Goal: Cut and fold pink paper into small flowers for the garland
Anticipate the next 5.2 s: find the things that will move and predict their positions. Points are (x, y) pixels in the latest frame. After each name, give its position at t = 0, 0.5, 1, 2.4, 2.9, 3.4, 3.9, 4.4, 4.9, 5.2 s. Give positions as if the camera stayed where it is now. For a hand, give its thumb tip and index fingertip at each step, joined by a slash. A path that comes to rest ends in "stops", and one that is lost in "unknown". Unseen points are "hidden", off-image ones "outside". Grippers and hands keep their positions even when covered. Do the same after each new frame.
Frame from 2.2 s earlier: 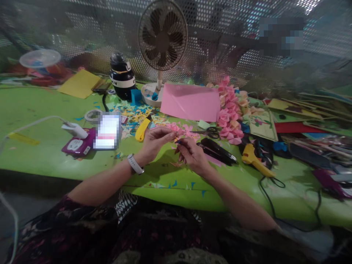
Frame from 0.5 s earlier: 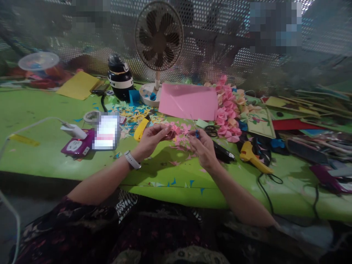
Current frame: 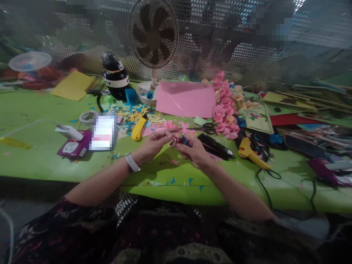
blue pen: (185, 141) (192, 135) (193, 134) (184, 140) (184, 141) (183, 144) (182, 145) (182, 143) stops
small pale yellow paper flower: (174, 140) (181, 138) (180, 136) (177, 138) (177, 139) (173, 138) (173, 136) stops
left hand: (174, 136)/(172, 142) (177, 140)/(179, 138) (177, 138)/(176, 138) (176, 138)/(174, 139) (176, 137)/(174, 140) (174, 133)/(168, 138) (173, 132)/(169, 138) (175, 135)/(169, 138) (174, 133)/(173, 134) (173, 133)/(170, 134)
right hand: (174, 144)/(174, 144) (182, 134)/(184, 135) (183, 132)/(186, 134) (179, 136)/(181, 149) (177, 138)/(179, 150) (174, 141)/(173, 144) (173, 143)/(169, 143) (175, 141)/(171, 139) (175, 141)/(171, 139) (176, 141)/(172, 136)

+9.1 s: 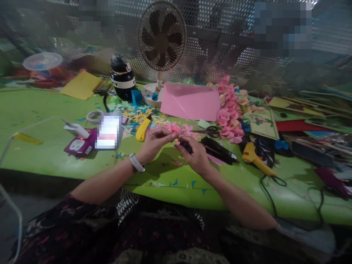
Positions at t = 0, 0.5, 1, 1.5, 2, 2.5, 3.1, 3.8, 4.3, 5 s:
blue pen: (186, 146) (187, 145) (187, 145) (187, 144) (187, 143) (174, 165) stops
left hand: (178, 136)/(173, 139) (179, 137)/(174, 140) (178, 138)/(175, 139) (178, 137)/(175, 138) (169, 125)/(167, 125) (175, 132)/(174, 130) (177, 142)/(181, 140) (162, 123)/(164, 120) (162, 137)/(167, 127) (162, 136)/(166, 128)
right hand: (177, 145)/(175, 139) (178, 145)/(174, 139) (180, 144)/(174, 137) (181, 143)/(175, 139) (182, 140)/(177, 139) (176, 146)/(175, 144) (181, 143)/(177, 139) (177, 147)/(173, 148) (177, 149)/(174, 152) (183, 144)/(178, 145)

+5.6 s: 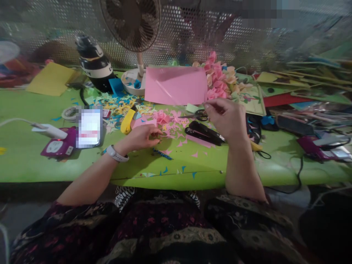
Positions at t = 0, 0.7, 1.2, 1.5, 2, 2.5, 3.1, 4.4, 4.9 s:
yellow hot glue gun: (255, 147) (255, 147) (255, 147) (255, 147) (255, 147) (255, 147) (255, 147) (255, 147) (238, 133)
small pink paper flower: (161, 117) (161, 117) (161, 117) (161, 117) (161, 117) (160, 119) (171, 115) (174, 129) (172, 127)
left hand: (159, 141)/(162, 137) (158, 142)/(162, 139) (160, 140)/(160, 140) (163, 140)/(163, 140) (163, 138)/(163, 137) (157, 126)/(158, 127) (170, 117)/(171, 117) (176, 134)/(167, 132) (172, 137)/(166, 132)
right hand: (205, 105)/(202, 106) (202, 122)/(202, 120) (196, 133)/(197, 128) (197, 132)/(195, 126) (199, 129)/(193, 121) (183, 128)/(180, 131) (191, 122)/(190, 119) (213, 130)/(210, 129) (237, 140)/(245, 131)

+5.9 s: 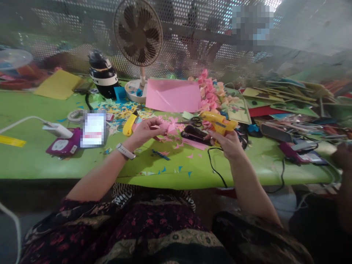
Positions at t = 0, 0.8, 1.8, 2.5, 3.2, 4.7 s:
yellow hot glue gun: (219, 122) (175, 131) (194, 117) (195, 124) (185, 131) (184, 131)
small pink paper flower: (168, 128) (153, 109) (158, 103) (166, 120) (161, 121) (163, 123)
left hand: (168, 131)/(162, 128) (154, 112)/(154, 112) (161, 111)/(156, 107) (166, 124)/(159, 123) (165, 127)/(156, 125) (164, 128)/(159, 126)
right hand: (206, 131)/(208, 130) (186, 135)/(178, 129) (194, 126)/(195, 119) (186, 131)/(186, 128) (177, 138)/(178, 136) (177, 137)/(179, 136)

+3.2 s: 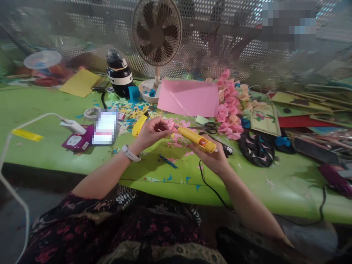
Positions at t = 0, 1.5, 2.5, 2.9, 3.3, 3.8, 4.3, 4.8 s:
yellow hot glue gun: (197, 139) (196, 139) (200, 136) (265, 127) (259, 150) (251, 155) stops
left hand: (175, 133)/(166, 129) (174, 133)/(168, 130) (174, 134)/(168, 130) (173, 133)/(166, 128) (169, 129)/(165, 126) (170, 126)/(165, 125) (169, 127)/(166, 127) (175, 135)/(172, 134)
right hand: (188, 146)/(189, 143) (187, 145)/(190, 144) (191, 143)/(195, 143) (249, 132)/(256, 132) (247, 154)/(262, 146) (196, 151)/(194, 151) (175, 145)/(173, 148) (181, 141)/(182, 142)

